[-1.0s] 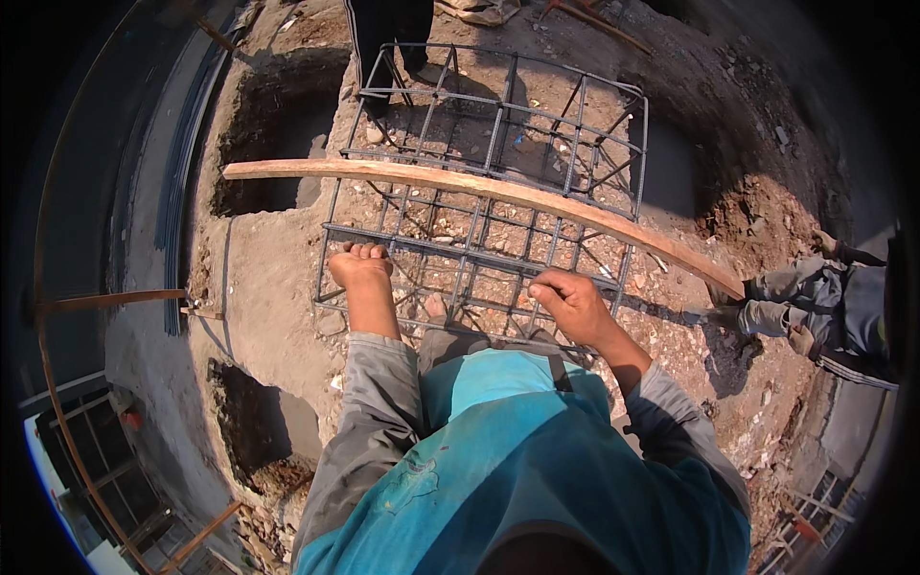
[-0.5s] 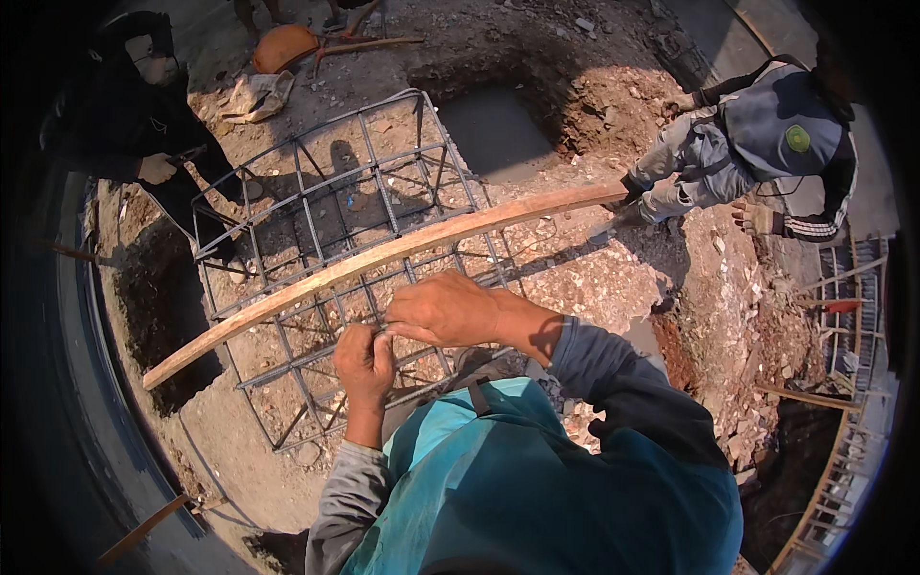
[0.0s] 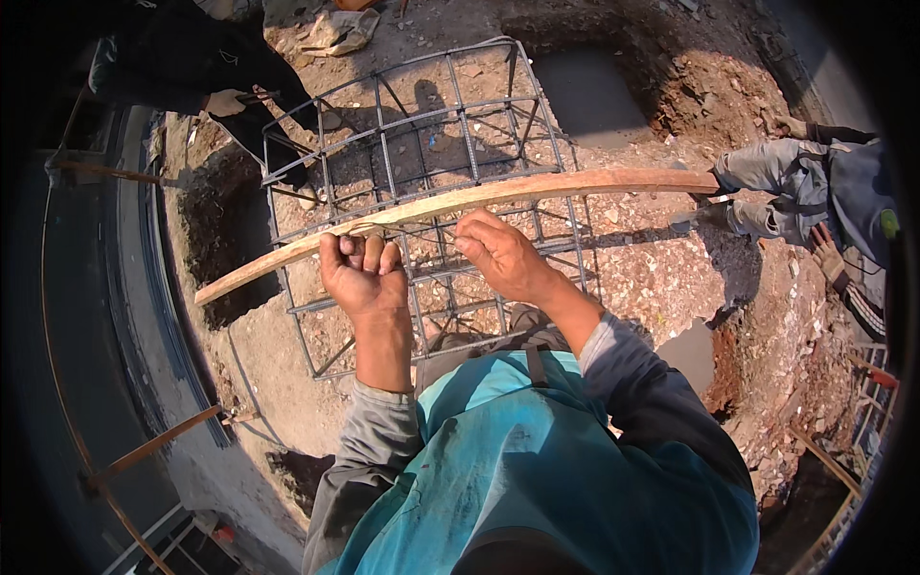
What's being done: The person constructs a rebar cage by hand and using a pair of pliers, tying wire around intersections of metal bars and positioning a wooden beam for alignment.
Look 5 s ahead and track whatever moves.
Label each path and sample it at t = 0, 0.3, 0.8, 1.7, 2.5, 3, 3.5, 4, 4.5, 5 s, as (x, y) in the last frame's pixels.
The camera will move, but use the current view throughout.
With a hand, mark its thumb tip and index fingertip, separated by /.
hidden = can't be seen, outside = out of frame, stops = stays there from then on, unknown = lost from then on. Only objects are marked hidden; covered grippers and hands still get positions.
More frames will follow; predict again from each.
thin tie wire: (425, 230) (402, 270) (394, 243) (372, 193) (399, 193) (403, 220) (391, 239) (391, 228) (392, 221) (388, 219)
left hand: (314, 233)/(340, 250) (318, 266)/(336, 275) (357, 263)/(359, 268) (345, 250)/(352, 246) (380, 199)/(383, 201) (392, 207)/(394, 213) (385, 248)/(386, 253) (385, 249)/(389, 257) (376, 225)/(379, 228) (390, 239)/(389, 230)
right hand: (458, 243)/(459, 239) (429, 275)/(435, 272) (444, 230)/(441, 224) (417, 146)/(411, 139) (421, 204)/(422, 200) (407, 248)/(406, 248) (407, 244)/(400, 248) (409, 249)/(402, 265) (397, 252)/(398, 257) (397, 233)/(402, 232)

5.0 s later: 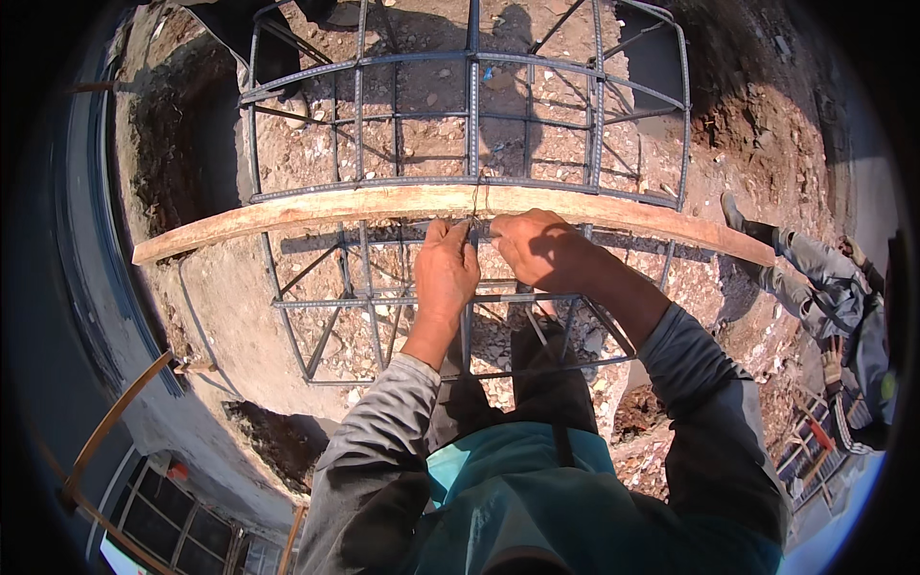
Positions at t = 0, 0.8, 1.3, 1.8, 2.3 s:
thin tie wire: (476, 210) (481, 218) (480, 227) (487, 220) (488, 230)
left hand: (470, 240)/(468, 222) (470, 229)/(487, 244) (470, 240)/(476, 235) (474, 231)/(474, 221) (479, 247)/(493, 241)
right hand: (499, 248)/(501, 244) (470, 276)/(460, 273) (522, 265)/(521, 261) (521, 287)/(525, 279) (525, 262)/(522, 256)

